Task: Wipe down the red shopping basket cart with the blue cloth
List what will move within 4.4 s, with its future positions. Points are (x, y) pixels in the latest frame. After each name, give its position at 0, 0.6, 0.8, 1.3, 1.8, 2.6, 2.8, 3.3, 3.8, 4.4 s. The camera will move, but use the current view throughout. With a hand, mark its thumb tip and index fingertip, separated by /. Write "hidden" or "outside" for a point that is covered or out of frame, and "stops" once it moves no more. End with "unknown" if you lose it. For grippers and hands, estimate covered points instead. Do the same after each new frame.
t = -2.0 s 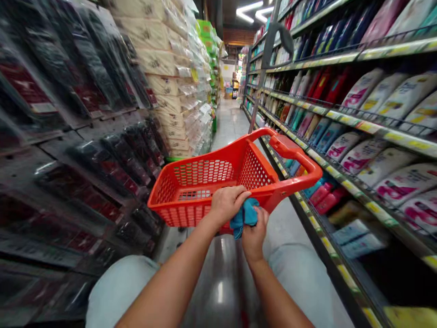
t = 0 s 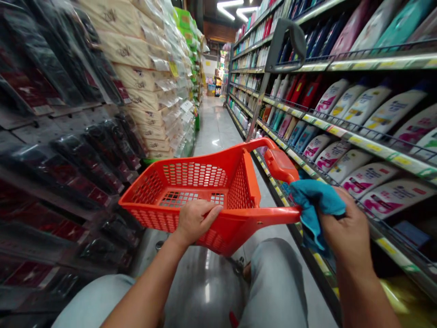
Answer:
red shopping basket cart: (205, 196) (202, 196) (198, 195) (193, 206) (188, 220) (197, 208) (197, 201) (184, 208) (183, 205) (195, 193)
blue cloth: (314, 206) (280, 197) (282, 188) (269, 215) (276, 240) (276, 231) (285, 218) (226, 272) (226, 223) (216, 215)
left hand: (219, 205)/(212, 217) (220, 232)/(227, 241) (203, 232)/(210, 249) (161, 292)/(185, 296) (96, 287)/(146, 280) (173, 248)/(180, 240) (168, 231)/(173, 227) (178, 261)/(195, 261) (189, 249)/(188, 256) (139, 236)/(145, 245)
right hand: (317, 201)/(312, 193) (280, 194)/(274, 193) (279, 187)/(274, 185) (271, 202)/(264, 198) (276, 233)/(264, 221) (282, 224)/(278, 213) (282, 213)/(277, 202) (229, 256)/(221, 252) (228, 221)/(222, 209) (222, 204)/(218, 205)

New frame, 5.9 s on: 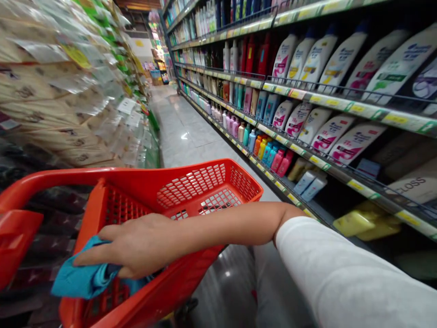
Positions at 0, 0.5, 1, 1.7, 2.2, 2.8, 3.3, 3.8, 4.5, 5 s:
red shopping basket cart: hidden hidden (167, 239) (171, 233) (172, 219) (179, 219) (179, 233) (165, 228) (155, 226) (157, 223)
blue cloth: (89, 275) (88, 240) (87, 214) (108, 198) (110, 287) (157, 253) (126, 225) (139, 203) (119, 206) (130, 198)

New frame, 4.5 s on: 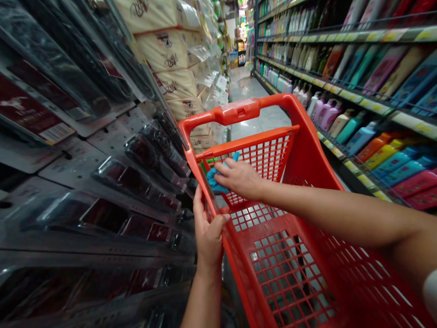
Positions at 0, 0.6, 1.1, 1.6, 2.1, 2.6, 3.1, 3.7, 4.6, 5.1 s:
red shopping basket cart: (270, 223) (270, 219) (271, 224) (268, 224) (269, 215) (269, 217) (268, 220) (273, 217) (276, 231) (278, 242)
blue cloth: (218, 178) (228, 173) (248, 157) (258, 155) (252, 175) (272, 183) (271, 193) (246, 214) (251, 229) (250, 259)
left hand: (226, 211)/(203, 184) (227, 211)/(204, 183) (226, 211)/(204, 183) (224, 215)/(199, 187) (226, 211)/(202, 186) (226, 212)/(202, 187) (226, 214)/(202, 187) (230, 215)/(208, 186) (230, 217)/(206, 186) (229, 223)/(205, 191)
right hand: (221, 183)/(218, 180) (226, 181)/(223, 178) (250, 159)/(246, 155) (261, 165)/(263, 149) (257, 179)/(258, 166) (268, 187)/(274, 177) (269, 199)/(269, 189) (244, 212)/(242, 212) (254, 230)/(250, 227) (261, 260)/(254, 249)

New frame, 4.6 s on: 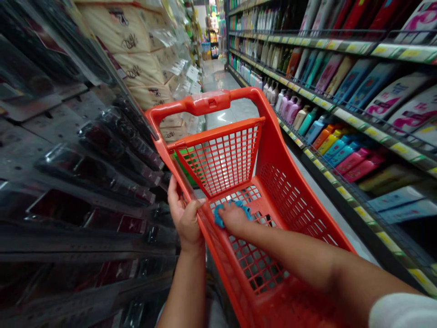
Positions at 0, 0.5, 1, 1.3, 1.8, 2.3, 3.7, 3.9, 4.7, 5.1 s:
red shopping basket cart: (242, 205) (244, 213) (244, 221) (243, 221) (240, 219) (233, 217) (249, 229) (253, 230) (251, 217) (248, 213)
blue cloth: (227, 214) (227, 239) (248, 247) (256, 293) (189, 178) (162, 158) outside outside (343, 263) (292, 173)
left hand: (202, 198)/(177, 173) (201, 203)/(176, 177) (201, 206)/(177, 179) (201, 207)/(175, 180) (197, 207)/(171, 183) (194, 208)/(169, 186) (237, 278)/(196, 240) (255, 305)/(213, 260) (242, 301)/(206, 253) (230, 295)/(201, 253)
right hand: (229, 214)/(226, 212) (236, 238)/(230, 230) (254, 253)/(243, 245) (269, 294)/(256, 283) (188, 193)/(184, 180) (174, 176)/(160, 156) outside outside (364, 269)/(334, 260) (303, 178)/(287, 168)

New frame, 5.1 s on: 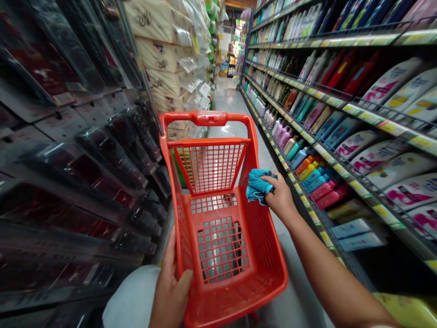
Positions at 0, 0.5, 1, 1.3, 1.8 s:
blue cloth: (259, 185) (268, 237) (254, 172) (251, 206) (251, 214)
left hand: (188, 264)/(175, 230) (185, 261)/(171, 230) (210, 265)/(228, 251) (215, 263)/(225, 253) (230, 267)/(233, 260)
right hand: (266, 190)/(257, 180) (276, 244)/(260, 233) (261, 175)/(254, 164) (252, 212)/(252, 215) (254, 223)/(255, 227)

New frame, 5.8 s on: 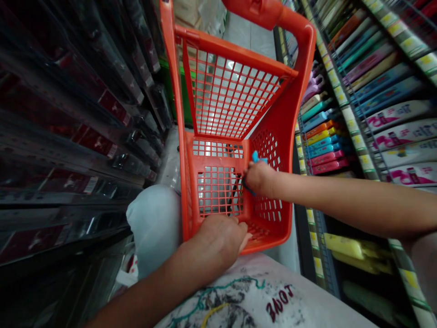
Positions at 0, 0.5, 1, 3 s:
blue cloth: (254, 169) (255, 212) (267, 178) (267, 139)
right hand: (252, 185)/(252, 187) (258, 199)/(256, 203) (273, 198)/(275, 205) (273, 144)/(273, 149)

